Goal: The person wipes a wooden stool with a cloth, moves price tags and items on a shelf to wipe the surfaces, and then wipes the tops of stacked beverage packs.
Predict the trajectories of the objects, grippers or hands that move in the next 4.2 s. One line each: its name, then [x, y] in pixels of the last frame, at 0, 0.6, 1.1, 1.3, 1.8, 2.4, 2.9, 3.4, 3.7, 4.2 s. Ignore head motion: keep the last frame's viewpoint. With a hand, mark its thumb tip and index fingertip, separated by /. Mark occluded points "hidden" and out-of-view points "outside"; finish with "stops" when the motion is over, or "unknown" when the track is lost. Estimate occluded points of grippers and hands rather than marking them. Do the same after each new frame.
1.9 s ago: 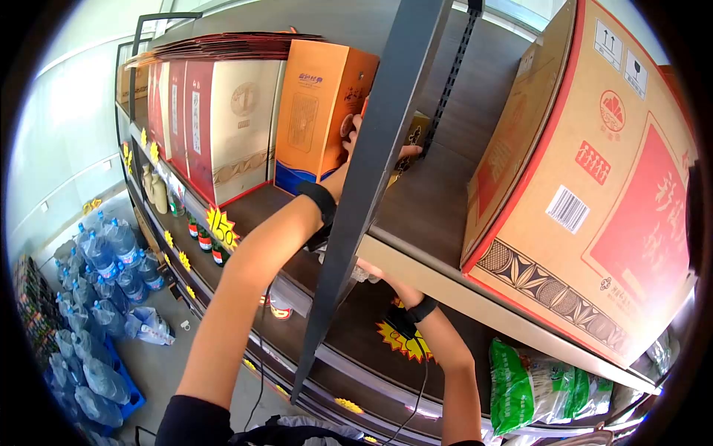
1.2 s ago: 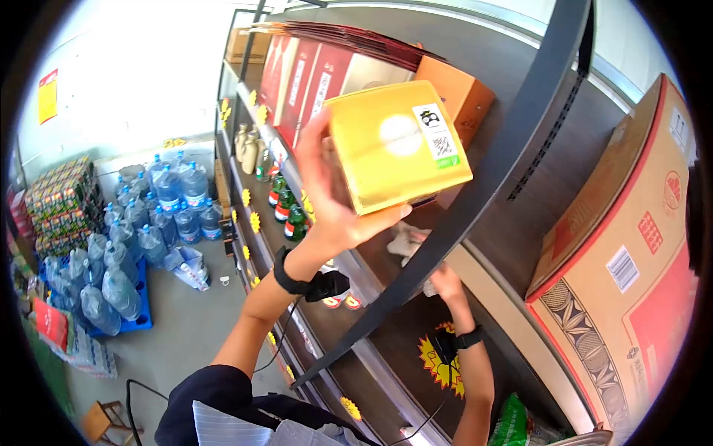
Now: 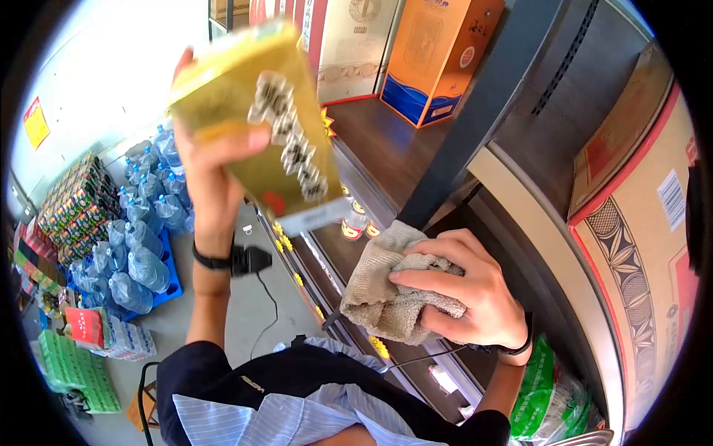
gold and white Moutai box: [265, 128] [394, 65] [390, 56] [395, 51] [406, 69] [396, 69] [401, 69] [398, 61] [389, 58] [389, 58]
grey cleaning cloth: [390, 284] [394, 328] [356, 317] [338, 314] [343, 318] [333, 326] [332, 328] [329, 330] [332, 318] [364, 204]
left hand: [266, 126]/[203, 51] [422, 37]/outside [397, 137]/[379, 81] [394, 111]/[362, 60] [367, 115]/[365, 64] [398, 92]/[358, 29] [367, 77]/[363, 52] [389, 89]/[363, 49] [369, 136]/[365, 106] [362, 219]/[376, 169]
right hand: [426, 306]/[403, 274] [426, 351]/[401, 323] [385, 337]/[359, 311] [361, 326]/[336, 303] [359, 331]/[338, 310] [352, 341]/[338, 320] [352, 342]/[335, 322] [347, 345]/[331, 322] [352, 324]/[329, 302] [357, 228]/[370, 185]

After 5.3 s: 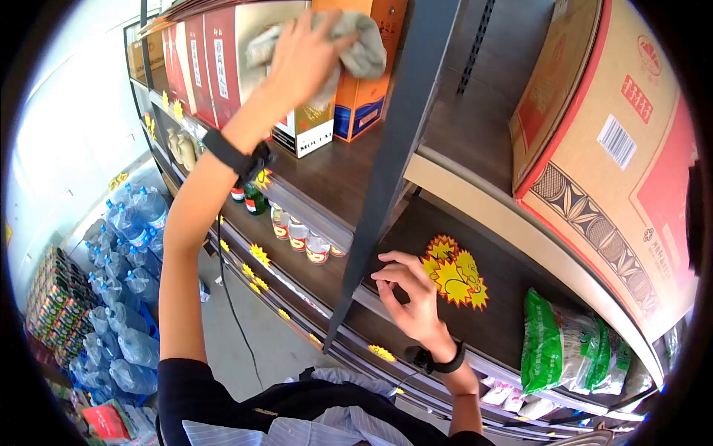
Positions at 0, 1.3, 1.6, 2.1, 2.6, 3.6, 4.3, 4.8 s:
grey cleaning cloth: [334, 47] [395, 304] [417, 258] [398, 323] [333, 368] [356, 395] [292, 396] [269, 394]
left hand: [329, 57]/[352, 41] [385, 323]/[404, 307] [423, 266]/[428, 245] [397, 336]/[400, 314] [337, 361]/[343, 351] [368, 397]/[365, 391] unknown
right hand: [381, 281]/[376, 274] [404, 310]/[421, 270] [439, 302]/[443, 280] [447, 301]/[456, 275] [434, 321]/[435, 318] [437, 305]/[442, 318] unknown

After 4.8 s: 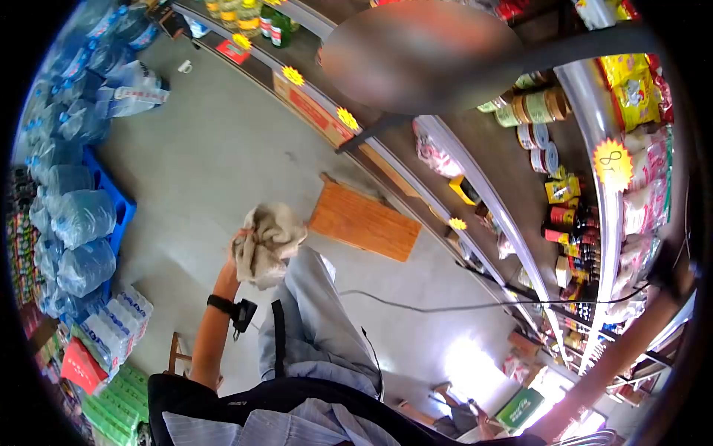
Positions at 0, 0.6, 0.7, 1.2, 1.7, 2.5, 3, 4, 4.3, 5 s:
grey cleaning cloth: [267, 243] [324, 216] [329, 213] [321, 212] [262, 203] [142, 96] [161, 92] [111, 124] [115, 121] [99, 97]
wooden stool with orange seat: [363, 221] [377, 215] [370, 221] [368, 220] [326, 202] [180, 102] [186, 101] [182, 92] stops
blue and white plastic bag: [131, 91] [131, 91] [131, 91] [131, 91] [131, 91] [131, 91] [131, 91] [140, 98] [146, 99] [128, 79]
left hand: [257, 236]/[263, 233] [313, 202]/[317, 203] [317, 204]/[320, 202] [310, 199]/[314, 201] [251, 191]/[258, 185] [138, 85]/[146, 82] [159, 78]/[164, 86] [117, 111]/[108, 116] [118, 108]/[118, 117] [101, 87]/[101, 94]

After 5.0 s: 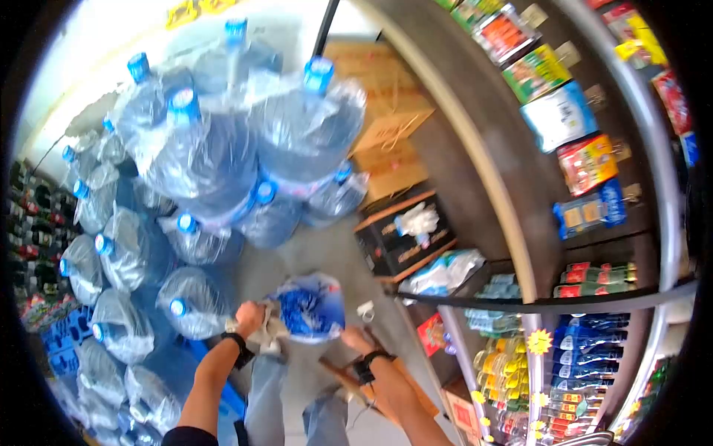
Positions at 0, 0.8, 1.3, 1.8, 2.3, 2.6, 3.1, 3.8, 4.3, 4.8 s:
grey cleaning cloth: [261, 323] [272, 354] [255, 327] [253, 322] [295, 357] [253, 352] [176, 384] [248, 342] [503, 433] hidden
wooden stool with orange seat: [396, 385] [396, 385] [396, 385] [396, 385] [400, 389] [395, 395] [392, 374] [383, 351] stops
blue and white plastic bag: [309, 308] [307, 315] [302, 301] [275, 273] [293, 278] stops
left hand: [266, 306]/[259, 311] [289, 345]/[282, 344] [270, 313]/[263, 317] [246, 303]/[241, 309] [292, 335]/[278, 341] [247, 337]/[236, 340] [174, 365]/[169, 373] [242, 325]/[240, 322] [494, 445]/[502, 415] unknown
right hand: [334, 324]/[341, 330] [314, 345]/[324, 345] [328, 326]/[327, 335] [315, 271]/[319, 281] [387, 375]/[383, 359] [366, 377]/[362, 369] [367, 337]/[368, 338] [361, 381]/[366, 375] unknown

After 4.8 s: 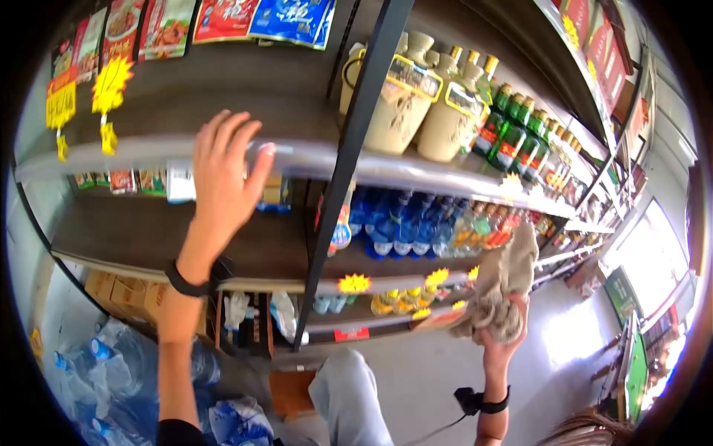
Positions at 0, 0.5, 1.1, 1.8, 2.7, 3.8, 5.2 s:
grey cleaning cloth: [501, 288] [456, 224] outside [472, 10] outside [499, 37] outside
left hand: [276, 152]/[264, 130] [254, 169]/[248, 153] outside/[366, 12] outside outside outside outside
right hand: [478, 318]/[503, 290] [451, 223]/[461, 204] outside outside outside [484, 17]/[483, 26] outside

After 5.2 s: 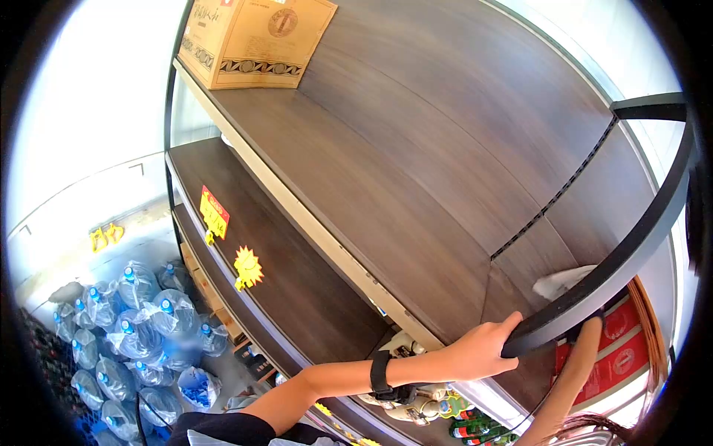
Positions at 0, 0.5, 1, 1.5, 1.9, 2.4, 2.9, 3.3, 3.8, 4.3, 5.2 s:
grey cleaning cloth: [563, 282] [480, 265] [480, 265] [473, 254] [408, 167] [334, 35] [420, 32] [564, 146] [532, 122] [358, 61] [310, 97]
left hand: [513, 357]/[517, 325] [512, 354]/[512, 324] [453, 289]/[462, 241] [477, 278]/[482, 247] [400, 155]/[395, 149] [349, 19]/[338, 12] [433, 39]/[440, 17] [555, 182]/[578, 178] [521, 146]/[538, 135] [350, 45]/[350, 41] [315, 101]/[308, 94]
right hand: [588, 262]/[600, 250] [557, 229]/[528, 226] [606, 272]/[580, 271] [597, 274]/[582, 276] [600, 276]/[584, 279] [599, 296]/[589, 282] [608, 295]/[593, 282] [598, 303]/[591, 283] [607, 282]/[597, 274] [610, 281]/[595, 284] [610, 271]/[592, 272]

